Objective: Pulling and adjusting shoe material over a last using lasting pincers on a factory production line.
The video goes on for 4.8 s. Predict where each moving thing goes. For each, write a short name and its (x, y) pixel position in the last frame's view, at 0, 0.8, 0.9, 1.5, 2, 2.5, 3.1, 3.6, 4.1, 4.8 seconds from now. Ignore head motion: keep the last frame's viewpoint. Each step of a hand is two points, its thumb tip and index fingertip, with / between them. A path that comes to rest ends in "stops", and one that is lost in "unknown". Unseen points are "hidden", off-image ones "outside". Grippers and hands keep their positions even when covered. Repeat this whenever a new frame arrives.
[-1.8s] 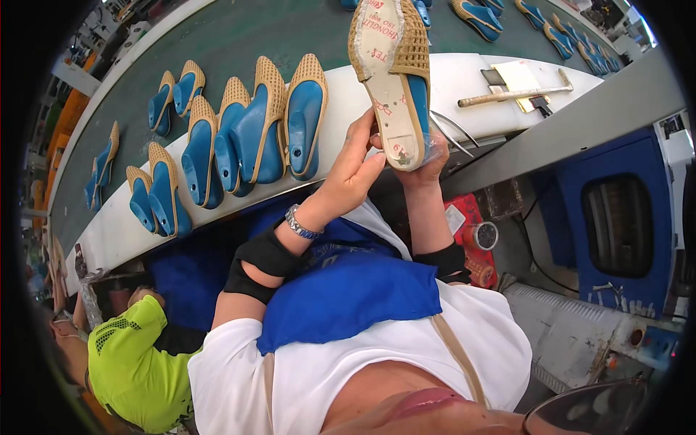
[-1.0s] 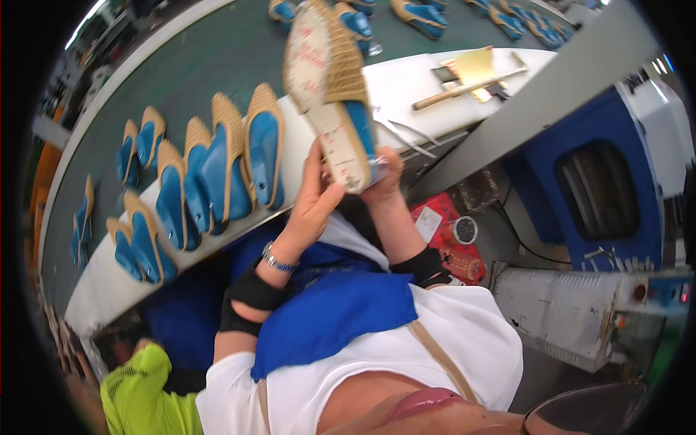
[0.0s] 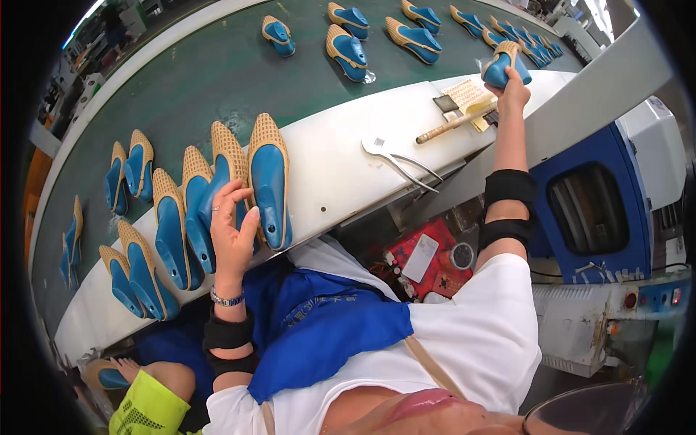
tan woven shoe on blue last: (505, 65) (481, 89) (479, 90) (471, 90) stops
tan woven shoe on blue last: (278, 36) (278, 36) (278, 36) (278, 36) (277, 35) (274, 80) (279, 154) (335, 151) (327, 170) (330, 166)
left hand: (254, 210)/(250, 193) (261, 208)/(257, 191) (258, 209)/(255, 192) (247, 205)/(231, 165) (254, 209)/(238, 171) (245, 171)/(230, 148) (283, 180)/(269, 149) (285, 198)/(253, 168) (297, 216)/(263, 176) (264, 206)/(285, 180)
right hand: (504, 66)/(504, 74) (476, 74)/(498, 95) (470, 76)/(497, 90) (297, 45)/(310, 29) (277, 38)/(294, 31) (337, 78)/(294, 89) (355, 162)/(303, 167) (383, 193)/(335, 163) (365, 203)/(328, 180) (362, 193)/(325, 176)

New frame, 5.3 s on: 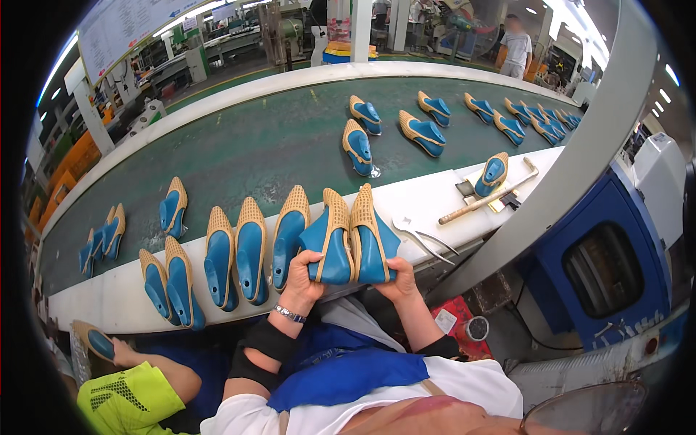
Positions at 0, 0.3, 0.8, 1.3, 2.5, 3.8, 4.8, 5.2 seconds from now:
tan woven shoe on blue last: (372, 236) (373, 224) (292, 146) (272, 165) (255, 176) stops
tan woven shoe on blue last: (329, 237) (311, 226) (254, 156) (245, 173) (233, 187) stops
tan woven shoe on blue last: (357, 147) (357, 147) (357, 147) (357, 147) (357, 147) (357, 147) (357, 147) (337, 154)
left hand: (318, 254)/(333, 240) (302, 242)/(313, 231) (258, 153)/(254, 150) (251, 156)/(253, 167) (178, 133)/(179, 128) (197, 68)/(199, 71) (310, 281)/(291, 254) (312, 277)/(288, 253)
right hand: (391, 262)/(371, 244) (400, 245)/(369, 230) (294, 140)/(292, 142) (269, 167)/(277, 172) (125, 344)/(121, 327) (224, 347)/(225, 338) (351, 200)/(354, 192) (333, 162)/(352, 142)

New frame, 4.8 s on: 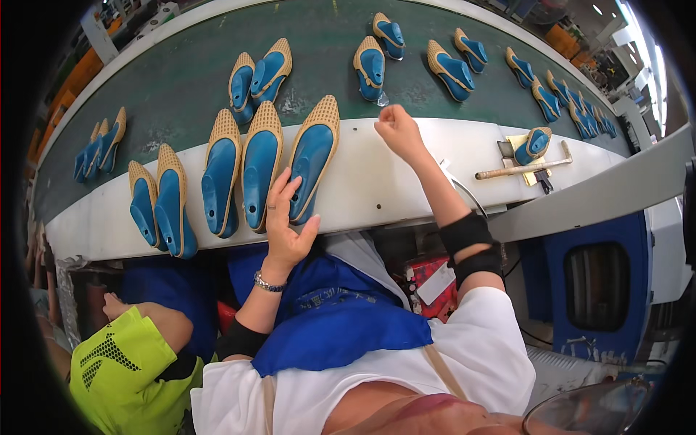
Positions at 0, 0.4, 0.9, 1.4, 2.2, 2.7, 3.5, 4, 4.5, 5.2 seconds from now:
tan woven shoe on blue last: (370, 69) (368, 70) (375, 86) (393, 140) (398, 159) (383, 166) (350, 152) (347, 159) stops
tan woven shoe on blue last: (388, 35) (388, 35) (388, 35) (388, 35) (388, 35) (388, 35) (388, 35) (388, 35) (364, 34) (412, 101)
left hand: (314, 213)/(297, 177) (315, 206)/(292, 174) (315, 204)/(292, 172) (318, 207)/(297, 178) (393, 261)/(408, 237) (348, 224)/(345, 190) (341, 214)/(337, 184) (354, 215)/(337, 176) (359, 222)/(348, 197) (350, 207)/(334, 171)
right hand: (376, 124)/(381, 116) (361, 78)/(387, 62) (417, 102)/(388, 92) (446, 172)/(397, 145) (443, 199)/(390, 172) (407, 187)/(400, 163) (371, 179)/(369, 164) (386, 78)/(393, 74) (365, 42)/(383, 39) (460, 141)/(421, 122)

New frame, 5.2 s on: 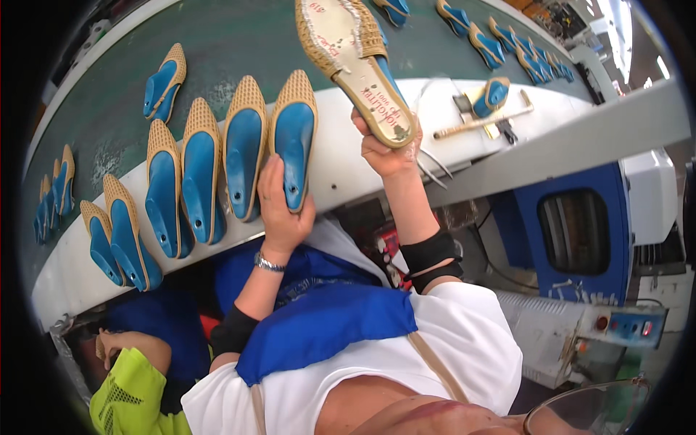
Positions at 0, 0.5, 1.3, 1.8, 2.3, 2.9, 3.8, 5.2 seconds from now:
tan woven shoe on blue last: (356, 67) (368, 120) (356, 158) (360, 184) (350, 171) (355, 185) (346, 178) (344, 169)
metal lasting pincers: (432, 164) (432, 164) (432, 164) (432, 164) (432, 164) (432, 164) (432, 164) (377, 217)
right hand: (415, 103)/(369, 88) (420, 161)/(368, 141) (396, 189)/(349, 180) (378, 212)/(338, 212) (373, 196)/(354, 183) (358, 216)/(343, 193) (355, 194)/(351, 193) (380, 227)/(370, 220)

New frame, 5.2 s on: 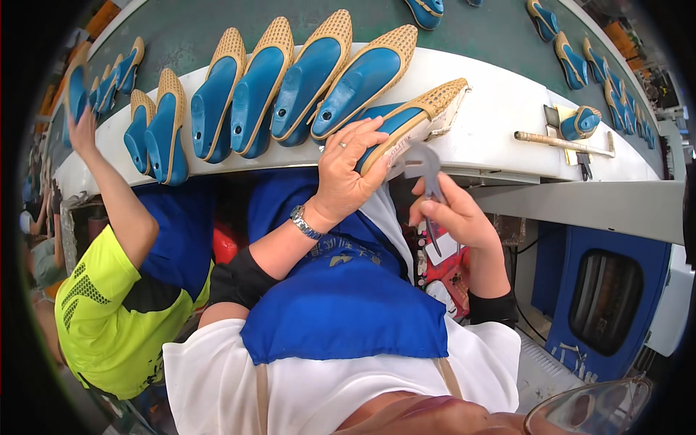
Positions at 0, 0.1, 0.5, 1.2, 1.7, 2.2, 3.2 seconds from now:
metal lasting pincers: (428, 191) (425, 188) (420, 183) (435, 174) (417, 180) (413, 178) (426, 171)
left hand: (384, 156)/(383, 135) (384, 156)/(384, 135) (380, 154)/(381, 135) (379, 158)/(381, 139) (380, 158)/(382, 139) (382, 156)/(384, 138) (384, 168)/(386, 155)
right hand: (428, 201)/(420, 190) (422, 201)/(418, 191) (425, 199)/(424, 191) (420, 188)/(431, 177) (416, 201)/(420, 188) (409, 193)/(416, 184) (417, 186)/(416, 185)

